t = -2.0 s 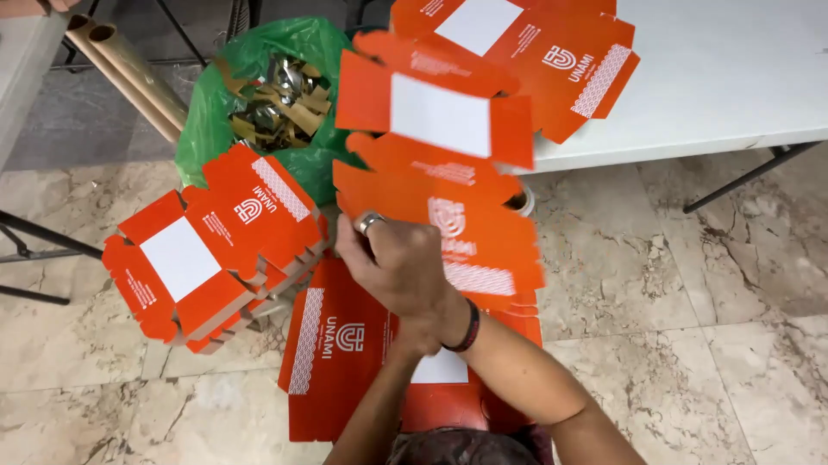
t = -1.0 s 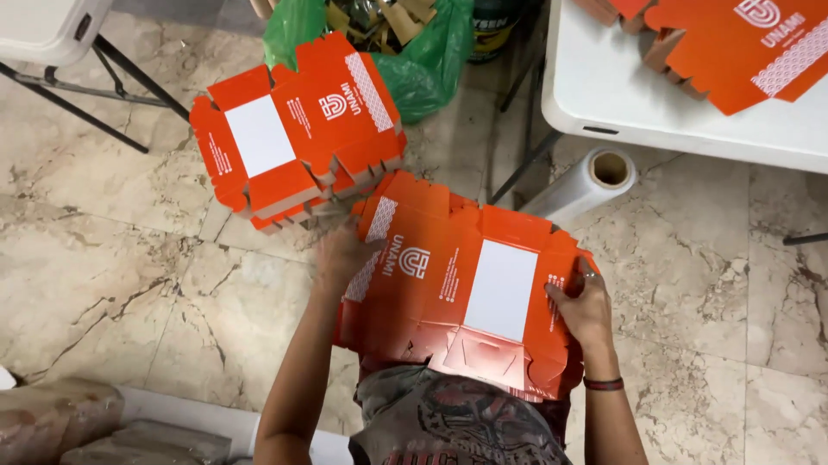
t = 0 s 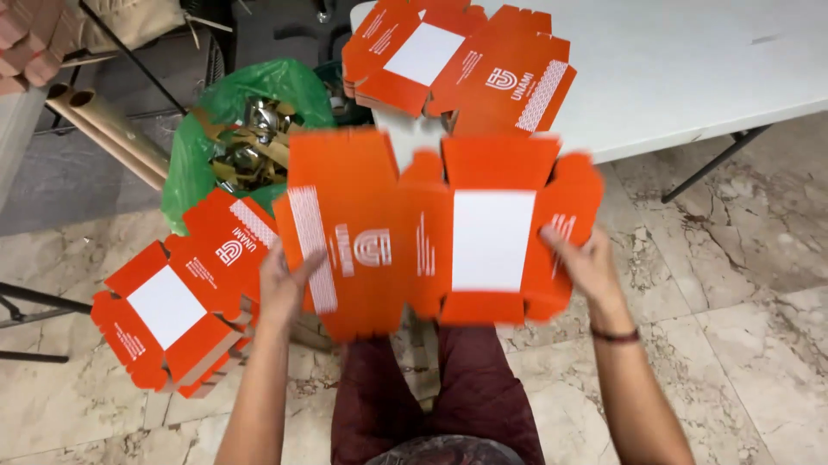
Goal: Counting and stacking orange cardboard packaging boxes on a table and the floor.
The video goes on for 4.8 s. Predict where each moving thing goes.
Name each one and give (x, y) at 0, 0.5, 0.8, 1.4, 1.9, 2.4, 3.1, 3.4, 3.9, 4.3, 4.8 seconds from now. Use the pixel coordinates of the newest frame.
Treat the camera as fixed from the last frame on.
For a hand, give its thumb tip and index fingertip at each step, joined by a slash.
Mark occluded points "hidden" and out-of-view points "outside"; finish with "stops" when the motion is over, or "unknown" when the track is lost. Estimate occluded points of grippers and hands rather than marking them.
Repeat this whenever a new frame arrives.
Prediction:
stack of orange flat cardboard boxes: (433, 235) (464, 48) (462, 48) (463, 45) (460, 50) (355, 123) (181, 262) (196, 265) (193, 274) stops
left hand: (332, 250)/(311, 225) (353, 64)/(330, 39) (358, 78)/(325, 33) (353, 74)/(312, 35) (335, 77)/(318, 54) (222, 171)/(203, 154) (89, 321)/(90, 316) (108, 324)/(106, 323) (131, 324)/(123, 336) (129, 322)/(125, 336) (110, 309)/(115, 327)
right hand: (528, 220)/(540, 229) (571, 54)/(591, 46) (571, 62)/(598, 37) (581, 72)/(600, 51) (591, 78)/(596, 60) (476, 92)/(474, 124) (252, 188)/(258, 191) (258, 196)/(265, 194) (231, 223)/(256, 221) (228, 220)/(253, 217) (212, 212)/(247, 208)

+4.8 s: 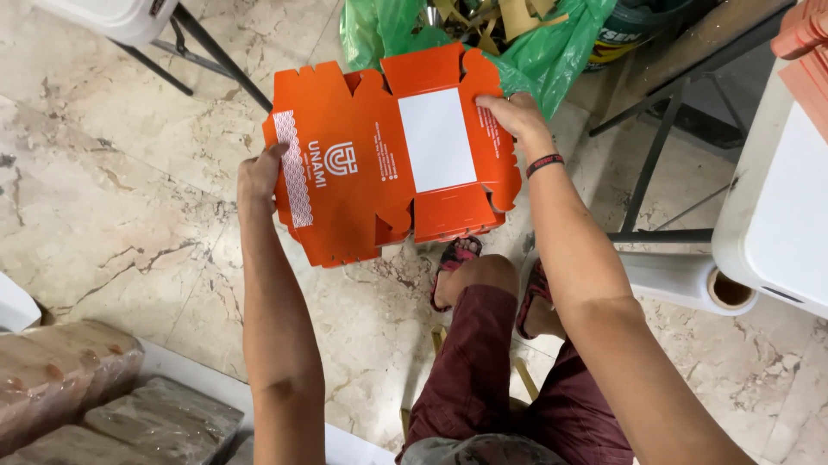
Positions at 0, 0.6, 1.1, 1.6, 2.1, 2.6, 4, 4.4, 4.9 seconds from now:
left hand: (294, 145)/(284, 158) (287, 105)/(275, 130) (280, 110)/(278, 130) (293, 127)/(284, 134) (291, 130)/(286, 134) (288, 132)/(291, 132) (292, 174)/(263, 171) (307, 218)/(278, 201) (308, 226)/(281, 197)
right hand: (461, 101)/(489, 110) (476, 75)/(488, 88) (478, 72)/(496, 80) (492, 59)/(497, 60) (492, 68)/(497, 65) (492, 70)/(491, 64) (488, 129)/(513, 125) (501, 218)/(518, 203) (502, 217)/(516, 214)

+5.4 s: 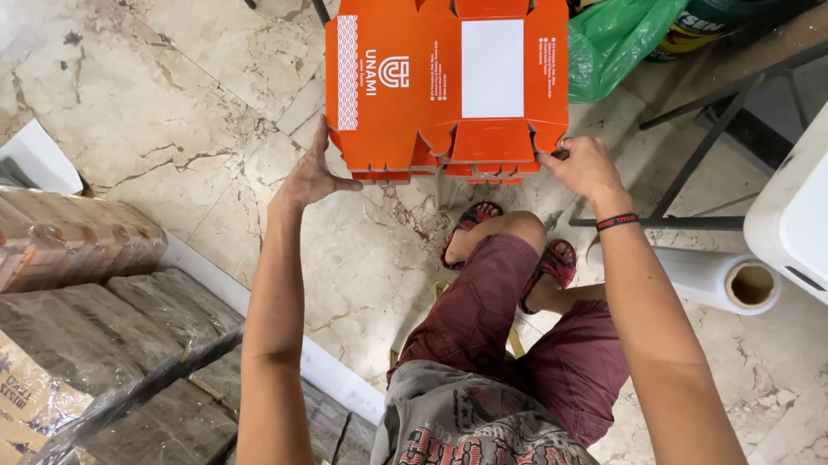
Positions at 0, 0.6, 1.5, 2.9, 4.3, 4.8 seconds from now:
left hand: (368, 184)/(325, 111) (381, 180)/(334, 107) (381, 178)/(329, 106) (359, 79)/(345, 79) (550, 82)/(541, 26) outside
right hand: (538, 160)/(558, 172) (535, 166)/(555, 166) (537, 171)/(547, 165) (532, 54)/(559, 66) (620, 236)/(640, 216) (654, 321)/(680, 315)

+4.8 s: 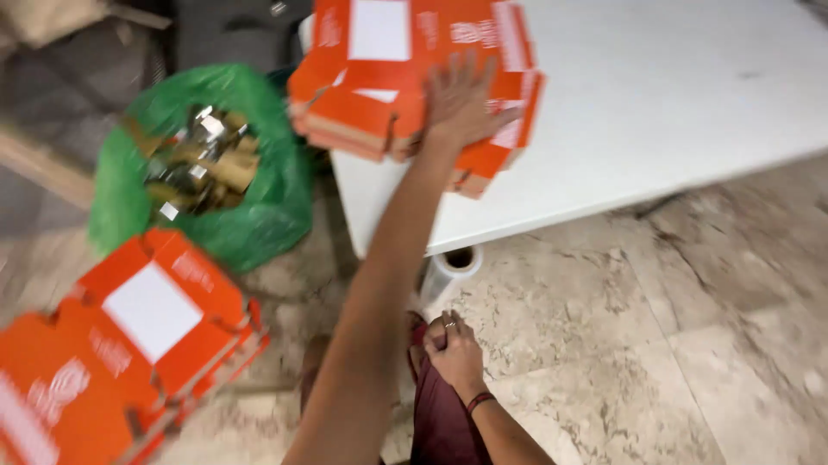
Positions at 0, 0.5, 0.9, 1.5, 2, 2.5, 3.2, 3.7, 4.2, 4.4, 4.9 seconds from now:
stack of orange flat cardboard boxes: (424, 39) (459, 81) (425, 75) (431, 93) (430, 88) (420, 118) (384, 217) (360, 227) (344, 218) (353, 155) (428, 132)
left hand: (524, 108)/(493, 54) (528, 182)/(511, 132) (482, 190)/(462, 140) (488, 188)/(477, 140) (498, 156)/(478, 138) (440, 226)/(429, 204) (351, 357)/(350, 337) (290, 323)/(302, 296) (249, 293)/(247, 282) (204, 190)/(178, 165) (303, 132)/(259, 79)
right hand: (432, 336)/(443, 313) (426, 334)/(442, 310) (426, 334)/(444, 310) (425, 335)/(443, 309) (421, 335)/(438, 309) (563, 191)/(485, 207) (391, 319)/(386, 323) (389, 240)/(394, 237) (381, 86)/(401, 83) (516, 77)/(521, 77) (594, 149)/(607, 109)

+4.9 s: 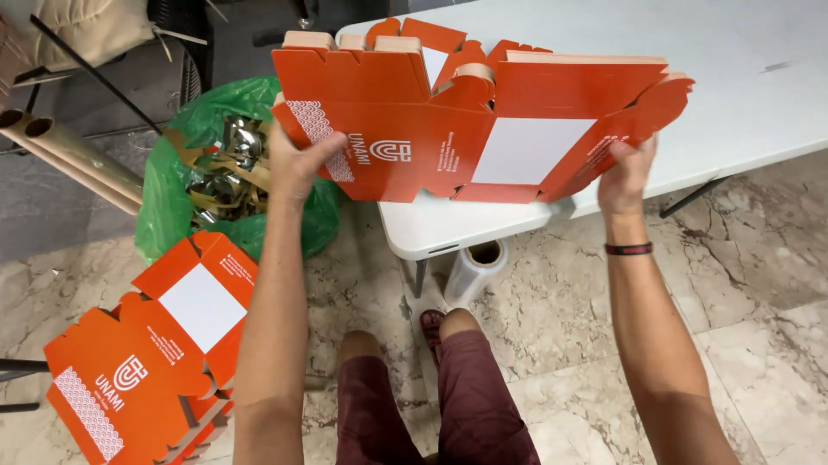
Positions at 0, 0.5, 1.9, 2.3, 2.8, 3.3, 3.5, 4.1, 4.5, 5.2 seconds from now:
stack of orange flat cardboard boxes: (463, 129) (462, 120) (376, 431) (364, 443) (358, 462) outside outside outside outside outside
left hand: (355, 133)/(315, 89) (369, 129)/(341, 111) (305, 446)/(314, 436) outside/(288, 460) (302, 400)/(265, 380) (332, 391)/(342, 429) (342, 402)/(329, 444) (312, 438)/(329, 443) (301, 460)/outside outside
right hand: (619, 135)/(629, 98) (594, 111)/(594, 102) (351, 339)/(376, 337) (357, 337)/(398, 335) (368, 367)/(408, 355) (333, 456)/(389, 422) outside/(392, 446) outside/(462, 464) outside (452, 436)/(429, 430)

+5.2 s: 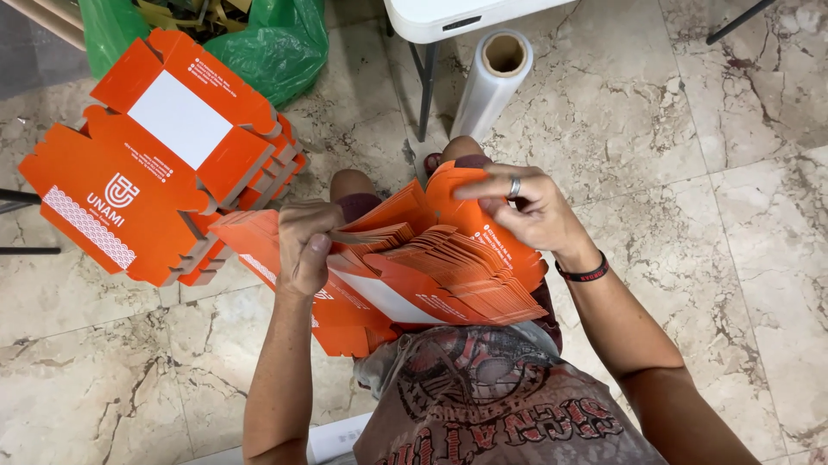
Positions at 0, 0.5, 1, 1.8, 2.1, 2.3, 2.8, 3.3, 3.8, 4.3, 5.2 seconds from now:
stack of orange flat cardboard boxes: (388, 269) (382, 274) (384, 273) (384, 270) (380, 272) (380, 272) (380, 276) (378, 273) (380, 273) (387, 274) (371, 273)
left hand: (323, 235)/(334, 250) (322, 252)/(336, 263) (320, 255)/(334, 263) (333, 231)/(337, 247) (334, 245)/(338, 256) (338, 254)/(343, 263) (338, 268)/(346, 270) (344, 240)/(348, 254) (342, 245)/(331, 256) (334, 253)/(324, 261) (338, 209)/(333, 235)
right hand: (480, 205)/(455, 197) (494, 289)/(470, 239) (485, 243)/(465, 212) (491, 277)/(472, 218) (499, 281)/(475, 225) (506, 282)/(485, 232) (492, 261)/(494, 247) (489, 223)/(459, 218) (488, 284)/(461, 224) (486, 280)/(457, 230) (478, 271)/(455, 209)

